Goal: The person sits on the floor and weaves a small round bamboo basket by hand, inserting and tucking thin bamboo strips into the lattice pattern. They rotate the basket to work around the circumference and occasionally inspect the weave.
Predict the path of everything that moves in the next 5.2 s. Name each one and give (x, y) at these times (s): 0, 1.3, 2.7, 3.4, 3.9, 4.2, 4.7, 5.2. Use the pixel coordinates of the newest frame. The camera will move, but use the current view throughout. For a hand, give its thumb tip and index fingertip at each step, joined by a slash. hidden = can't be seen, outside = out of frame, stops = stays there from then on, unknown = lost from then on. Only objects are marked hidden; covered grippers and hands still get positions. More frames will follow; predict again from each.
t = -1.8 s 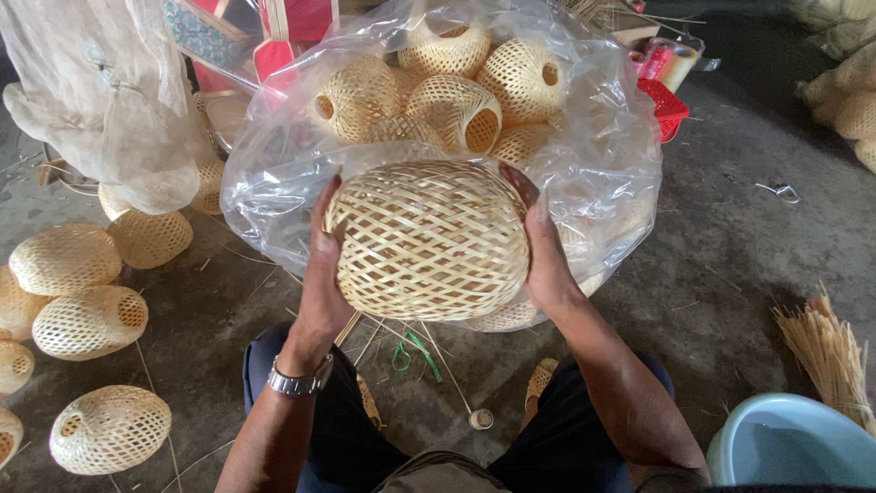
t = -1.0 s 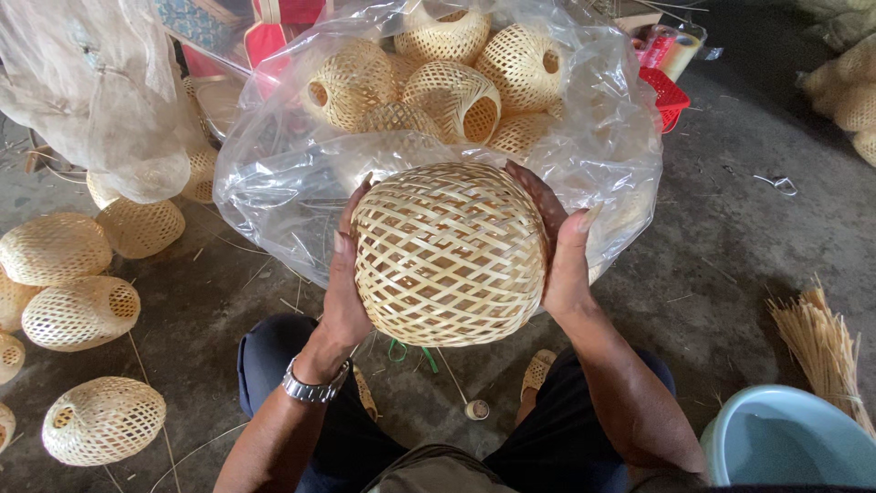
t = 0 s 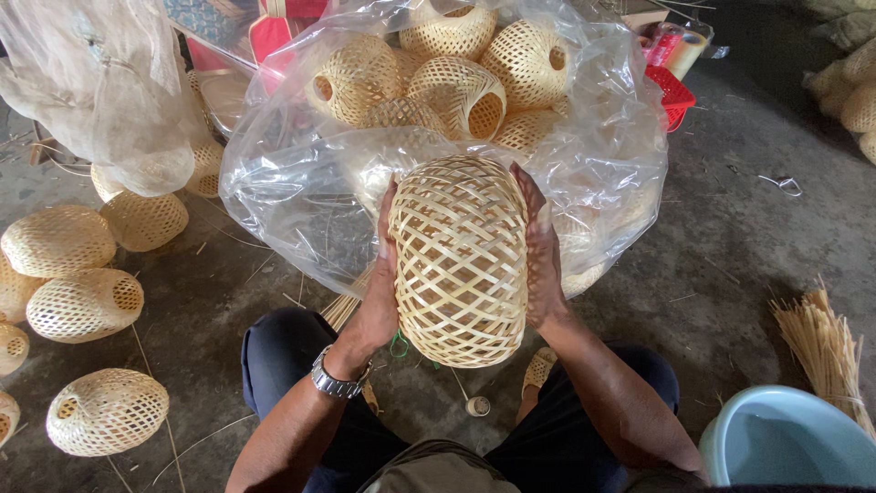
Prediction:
woven bamboo basket: (458, 260) (465, 260) (466, 226) (473, 192) (534, 168) (538, 154) (634, 70) (514, 123)
large clear plastic bag: (445, 153) (445, 153) (445, 153) (445, 153) (445, 153) (445, 153) (442, 162) (463, 164)
left hand: (392, 242)/(389, 185) (395, 252)/(407, 212) (364, 188)/(389, 153) (375, 172)/(413, 157) (428, 140)/(442, 127) (445, 112)/(470, 123) (446, 184)/(432, 170) (494, 171)/(514, 157)
right hand: (548, 209)/(518, 168) (540, 223)/(523, 165) (602, 177)/(567, 135) (572, 170)/(560, 148) (664, 158)/(607, 139) (634, 168)/(598, 143) (724, 111)/(712, 70) (601, 106)/(580, 114)

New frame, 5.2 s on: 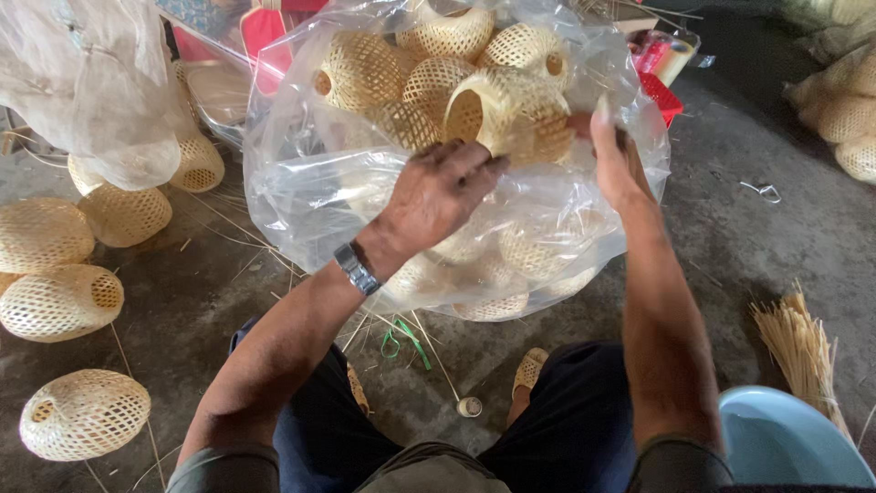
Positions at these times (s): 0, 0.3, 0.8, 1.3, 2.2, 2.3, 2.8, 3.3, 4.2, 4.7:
woven bamboo basket: (509, 120) (501, 154) stops
woven bamboo basket: (85, 414) (85, 414) (85, 414) (85, 414) (85, 414) (85, 414) (85, 414) (85, 414) (16, 339) (101, 340)
large clear plastic bag: (454, 164) (462, 170) (475, 207) stops
small bamboo ring: (469, 407) (469, 407) (469, 407) (469, 407) hidden hidden hidden (386, 365) (364, 371) (338, 379)
left hand: (487, 172)/(507, 159) (480, 196)/(473, 162) (266, 287)/(244, 237) (254, 397)/(279, 378) (310, 488)/(301, 481) (308, 487)/(297, 480) (297, 487)/(275, 477) (143, 433)/(85, 428) (57, 385)/(54, 356) (82, 392)/(66, 305)
right hand: (599, 107)/(577, 113) (577, 219)/(596, 208) (679, 236)/(705, 208) (667, 306)/(658, 301) (416, 347)/(417, 347) (414, 353)/(414, 352) (404, 380)/(398, 377) (380, 369)/(375, 347) (305, 331)/(307, 293) (289, 279)/(275, 208)

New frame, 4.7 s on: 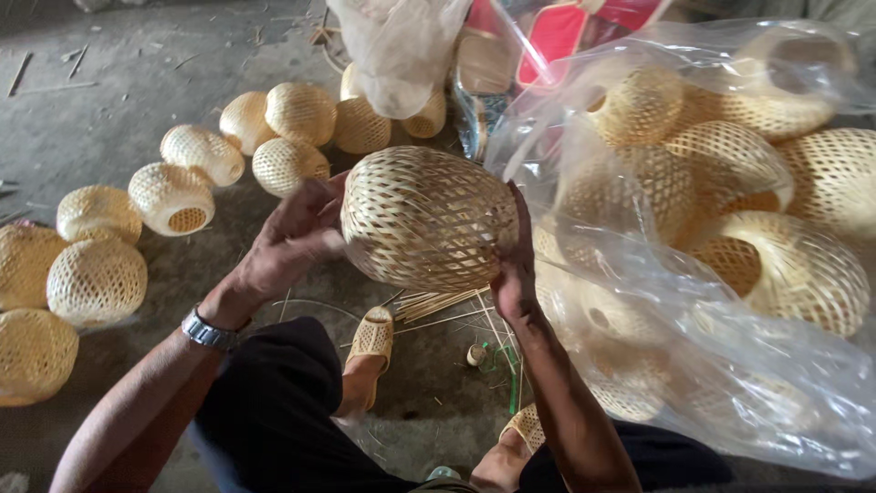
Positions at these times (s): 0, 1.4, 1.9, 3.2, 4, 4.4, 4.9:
woven bamboo basket: (428, 219) (455, 267) (463, 262) (463, 228) (475, 229) (476, 237) (478, 243)
left hand: (335, 240)/(351, 170) (375, 229)/(393, 169) (384, 224)/(394, 161) (387, 195)/(391, 127) (418, 208)/(424, 151) (423, 209)/(439, 170) (432, 211)/(445, 182)
right hand: (504, 252)/(514, 185) (550, 265)/(532, 204) (551, 257)/(532, 200) (566, 218)/(495, 202) (576, 206)/(507, 197) (568, 214)/(506, 202) (544, 233)/(509, 223)

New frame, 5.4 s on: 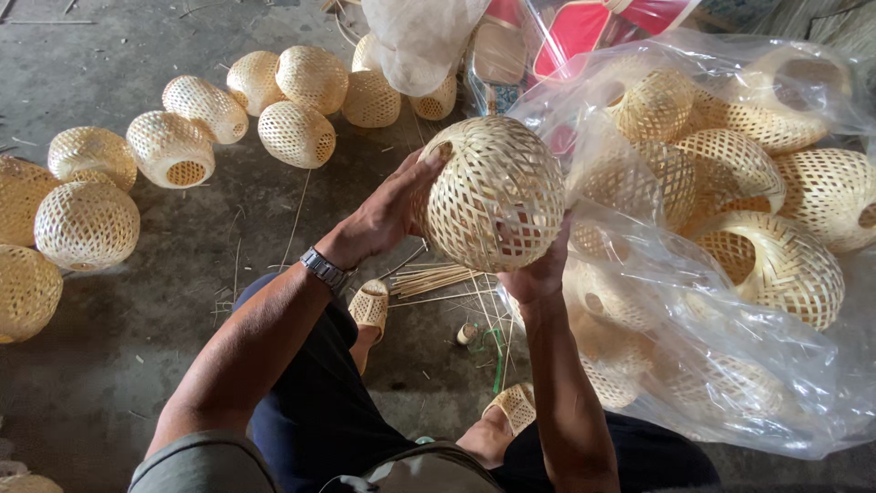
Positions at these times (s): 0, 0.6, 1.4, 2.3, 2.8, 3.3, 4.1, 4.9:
woven bamboo basket: (493, 194) (488, 203) (491, 202) (480, 215) (463, 174) (501, 176) outside (780, 135)
left hand: (425, 163)/(450, 146) (453, 187)/(454, 156) (438, 179)/(450, 150) (444, 198)/(458, 135) (389, 128)/(435, 127) (432, 135)/(475, 138) (611, 269)/(663, 230) (545, 133)/(528, 128)
right hand: (573, 211)/(518, 186) (557, 214)/(514, 196) (567, 214)/(519, 197) (551, 207)/(505, 198) (545, 220)/(540, 168) (589, 249)/(636, 162) outside outside

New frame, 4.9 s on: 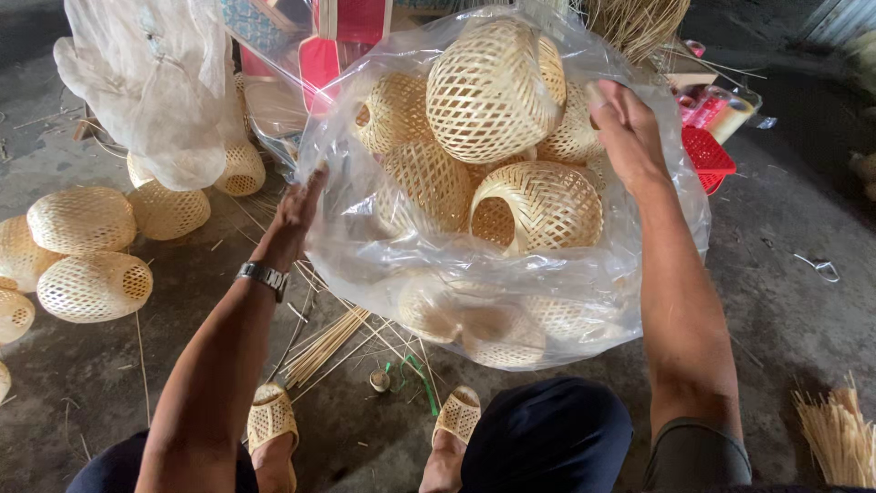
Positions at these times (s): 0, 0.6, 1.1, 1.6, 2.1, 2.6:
woven bamboo basket: (493, 90) (494, 82) (532, 48) (614, 36) (506, 63) (458, 52)
left hand: (322, 175)/(314, 173) (295, 5)/(288, 31) unknown
right hand: (592, 100)/(596, 85) (516, 144)/(547, 129) (539, 103)/(558, 70) (567, 84)/(585, 76) (515, 103)/(521, 63) (590, 148)/(590, 124)

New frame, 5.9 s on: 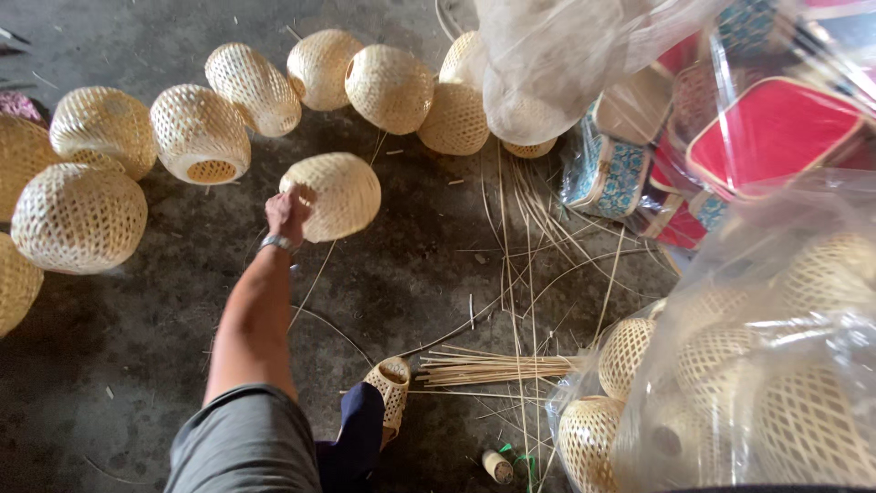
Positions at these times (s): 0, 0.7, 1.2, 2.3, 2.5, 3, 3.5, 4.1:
woven bamboo basket: (330, 196) (444, 241) (602, 412) (513, 428) (510, 426) (517, 491) (543, 480) (490, 418)
left hand: (304, 170)/(310, 183) (327, 226)/(369, 209) (460, 408)/(477, 315) (439, 297)/(491, 311) (442, 292)/(489, 309) (478, 315)/(509, 346) (503, 482)/(487, 345) (488, 372)/(479, 348)
right hand: outside/(526, 460) outside/(553, 410) (706, 463)/(669, 366) outside/(659, 439) outside/(668, 438) outside/(664, 468) outside/(631, 422) (525, 429)/(522, 412)

